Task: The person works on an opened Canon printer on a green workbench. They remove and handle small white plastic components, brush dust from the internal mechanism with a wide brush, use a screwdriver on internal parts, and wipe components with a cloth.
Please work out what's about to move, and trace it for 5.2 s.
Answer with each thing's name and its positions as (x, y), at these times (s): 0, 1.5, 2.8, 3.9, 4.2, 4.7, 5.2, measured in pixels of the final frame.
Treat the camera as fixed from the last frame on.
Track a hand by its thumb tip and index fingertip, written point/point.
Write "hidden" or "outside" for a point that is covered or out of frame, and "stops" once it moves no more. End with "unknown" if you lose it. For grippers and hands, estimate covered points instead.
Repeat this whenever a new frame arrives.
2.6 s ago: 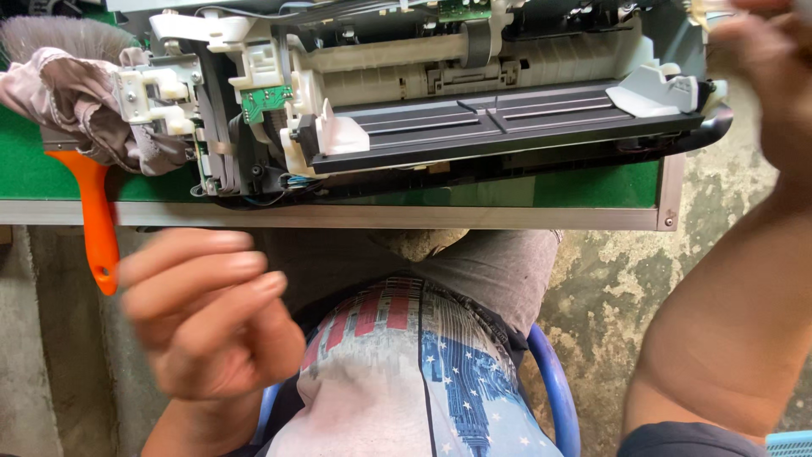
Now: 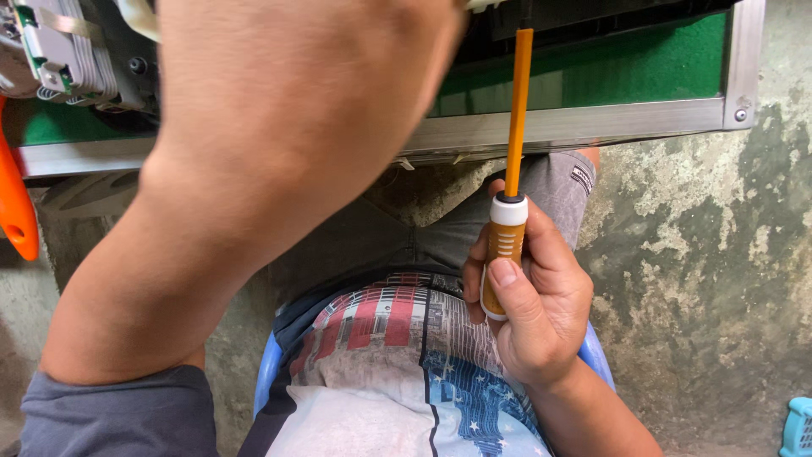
orange screwdriver: (511, 203) (496, 197) (392, 250) (211, 222) (143, 235) (172, 219) (195, 188)
opened Canon printer: (469, 25) (469, 25) (469, 25) (469, 25) outside outside outside
right hand: (501, 261)/(500, 192) (499, 268)/(494, 195) (413, 299)/(404, 239) outside outside outside outside

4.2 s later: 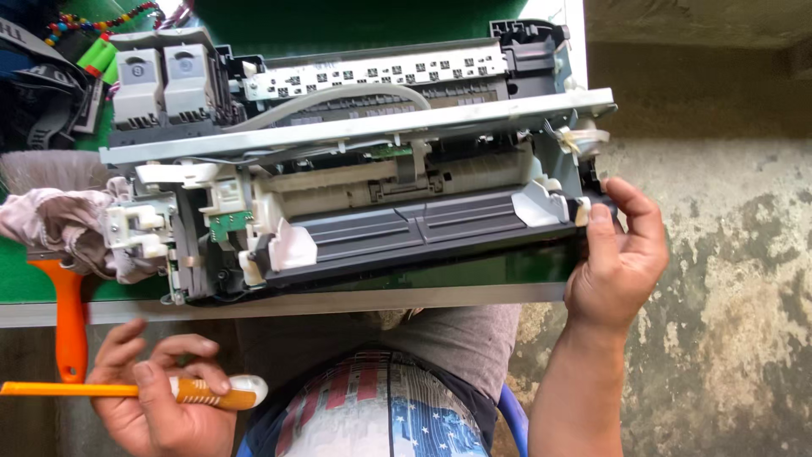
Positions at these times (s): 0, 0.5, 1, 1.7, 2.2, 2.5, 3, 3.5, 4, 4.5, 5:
orange screwdriver: (159, 390) (176, 367) (198, 344) (174, 339) (135, 277) (136, 248) (149, 241) (209, 298) (229, 321) (241, 326) (232, 332)
opened Canon printer: (362, 159) (368, 171) (379, 173) (348, 169) (341, 153) (340, 148) (366, 143) (370, 169) stops
left hand: (144, 363)/(136, 345) (176, 346)/(139, 295) (140, 339)/(173, 280) (81, 387)/(175, 310) (90, 272)/(148, 245) (102, 216)/(152, 197) (124, 209)/(158, 181) (170, 279)/(185, 239) (196, 306)/(211, 275) (211, 321)/(220, 291) (193, 321)/(225, 304)
right hand: (599, 209)/(615, 183) (599, 204)/(611, 187) (598, 205)/(593, 188) (579, 229)/(576, 217) (568, 255)/(558, 245) (551, 279)/(546, 269) (578, 274)/(578, 245) (587, 254)/(592, 244) (533, 257)/(544, 246) (531, 255)/(540, 248) (597, 180)/(592, 164)

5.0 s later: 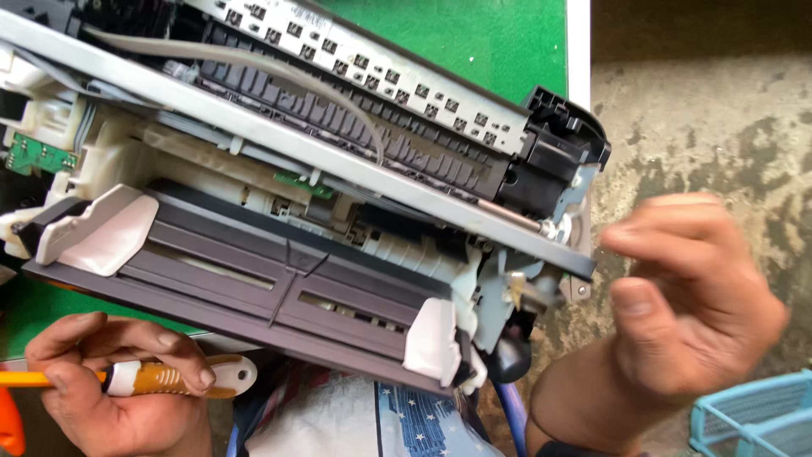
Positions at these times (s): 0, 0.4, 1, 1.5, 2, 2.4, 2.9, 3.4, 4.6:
orange screwdriver: (112, 378) (120, 378) (33, 393) (9, 392) outside outside (89, 375) (127, 325) (167, 343)
left hand: (45, 380)/(113, 333) (49, 389)/(127, 358) (74, 373)/(89, 301) (80, 349)/(98, 284) (73, 336)/(97, 272) (53, 353)/(85, 279) (2, 370)/(105, 356) (62, 302)/(144, 301) (115, 320)/(180, 316)
right hand: (622, 295)/(627, 255) (631, 293)/(615, 246) (652, 231)/(650, 254) (596, 284)/(623, 284) (596, 292)/(625, 294) (611, 307)/(641, 279) (654, 295)/(667, 274) (688, 327)/(702, 313) (573, 405)/(595, 392)

